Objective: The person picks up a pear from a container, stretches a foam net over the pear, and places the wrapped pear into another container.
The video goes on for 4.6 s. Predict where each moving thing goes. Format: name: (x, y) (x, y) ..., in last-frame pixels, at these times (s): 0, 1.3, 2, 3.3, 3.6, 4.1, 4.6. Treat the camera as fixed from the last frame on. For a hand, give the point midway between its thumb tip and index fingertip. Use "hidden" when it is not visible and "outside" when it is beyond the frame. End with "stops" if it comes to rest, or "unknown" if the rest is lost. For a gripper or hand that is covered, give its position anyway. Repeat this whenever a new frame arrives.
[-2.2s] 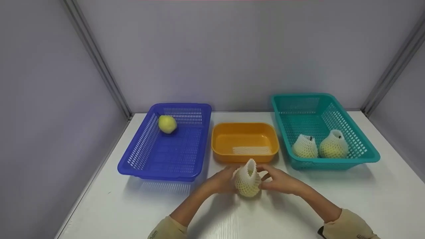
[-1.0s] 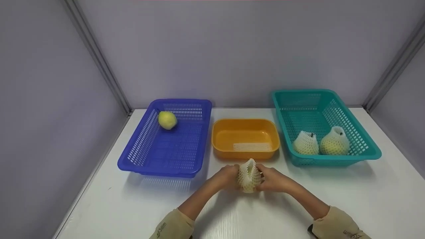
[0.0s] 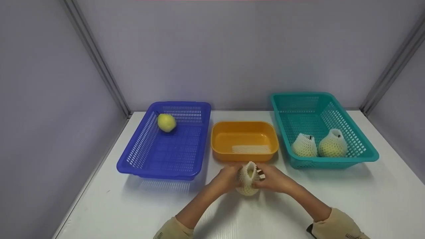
yellow pear: (248, 184) (253, 159) (245, 150) (249, 153) (249, 153) (249, 154) (250, 156)
white foam net: (248, 179) (253, 159) (245, 152) (249, 152) (249, 153) (250, 156) (251, 158)
left hand: (243, 179) (245, 157) (235, 147) (245, 158) (246, 159) (245, 159) (242, 154)
right hand: (249, 177) (259, 151) (263, 151) (269, 154) stops

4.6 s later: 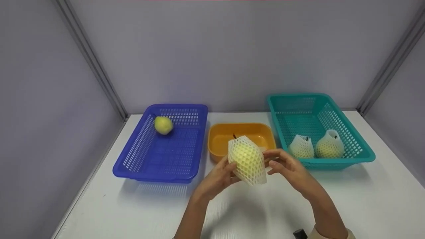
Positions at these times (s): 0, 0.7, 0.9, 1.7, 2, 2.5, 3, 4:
yellow pear: (246, 159) (252, 159) (255, 156) (295, 136) (314, 128) (320, 115) (308, 104) (292, 131)
white foam net: (247, 160) (252, 159) (255, 156) (297, 136) (317, 128) (323, 115) (309, 102) (293, 130)
left hand: (239, 157) (251, 160) (253, 157) (282, 148) (286, 150) stops
right hand: (265, 158) (265, 154) (266, 155) (299, 133) (319, 126) (323, 114) (313, 100) (296, 128)

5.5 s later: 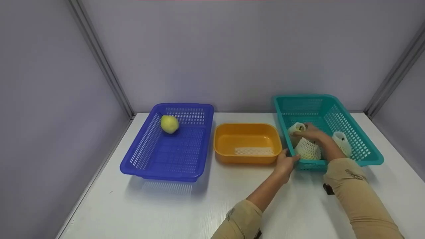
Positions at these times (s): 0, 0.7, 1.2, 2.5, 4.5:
blue plastic basket: (171, 142) (171, 142) (171, 142) (172, 141) (174, 155)
left hand: (294, 152) (293, 150) (266, 152) (202, 169) unknown
right hand: (298, 129) (303, 122) (303, 119) (211, 161) (208, 179)

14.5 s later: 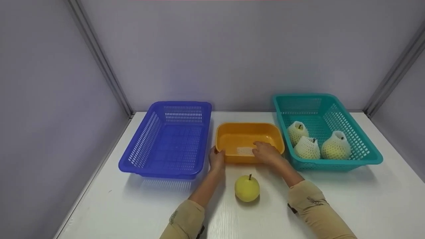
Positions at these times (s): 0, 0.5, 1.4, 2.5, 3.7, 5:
white foam net: (250, 151) (252, 151) (256, 135) (263, 147) (253, 156) (248, 181)
left hand: (220, 148) (220, 148) (219, 150) (251, 153) (243, 149) (235, 174)
right hand: (253, 146) (256, 148) (262, 133) (265, 142) (258, 152) (259, 178)

